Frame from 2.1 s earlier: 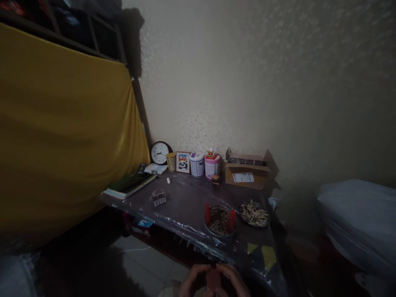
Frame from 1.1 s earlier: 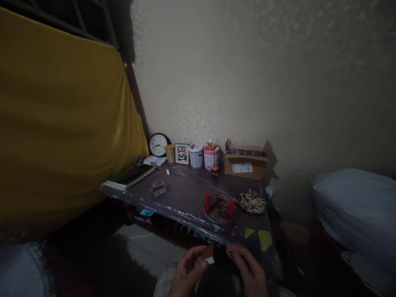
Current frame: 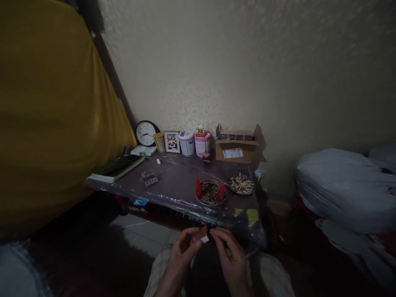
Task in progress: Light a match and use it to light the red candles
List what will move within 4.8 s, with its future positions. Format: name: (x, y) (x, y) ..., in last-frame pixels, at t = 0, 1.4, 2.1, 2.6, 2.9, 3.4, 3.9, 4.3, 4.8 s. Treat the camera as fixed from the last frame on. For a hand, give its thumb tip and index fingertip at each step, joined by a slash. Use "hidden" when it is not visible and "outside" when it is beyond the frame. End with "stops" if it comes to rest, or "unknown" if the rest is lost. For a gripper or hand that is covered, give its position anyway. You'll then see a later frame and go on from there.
small brown matchbox: (203, 234) (201, 232) (201, 232) (201, 228) stops
wooden matchstick: (211, 232) (209, 229) (208, 229) (208, 223) (216, 231) (215, 217) (208, 224) stops
left hand: (200, 241)/(198, 231) (198, 239)/(197, 228) (197, 238)/(198, 227) (197, 232)/(197, 226) stops
right hand: (217, 238)/(212, 234) (215, 237)/(210, 232) (214, 236)/(210, 234) (216, 230)/(210, 226) (220, 235)/(215, 230) (220, 223)/(217, 222) (214, 231)/(210, 228) stops

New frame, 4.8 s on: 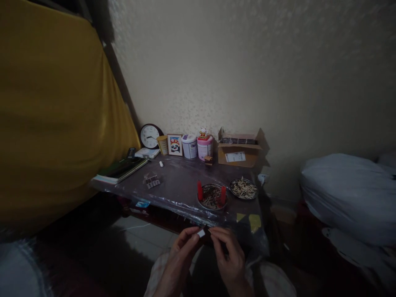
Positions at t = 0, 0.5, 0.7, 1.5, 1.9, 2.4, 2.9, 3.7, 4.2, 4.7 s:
small brown matchbox: (201, 233) (201, 231) (201, 231) (193, 234) (193, 235) (192, 236) (192, 236) (194, 241) stops
wooden matchstick: (209, 230) (208, 226) (217, 220) (226, 211) (227, 208) (228, 202) (228, 197) (228, 189) stops
right hand: (215, 238)/(211, 235) (217, 236)/(210, 233) (223, 224)/(218, 224) (231, 215)/(229, 215) (232, 212)/(229, 211) (232, 206)/(230, 204) (233, 201)/(232, 199) (233, 191)/(232, 192) stops

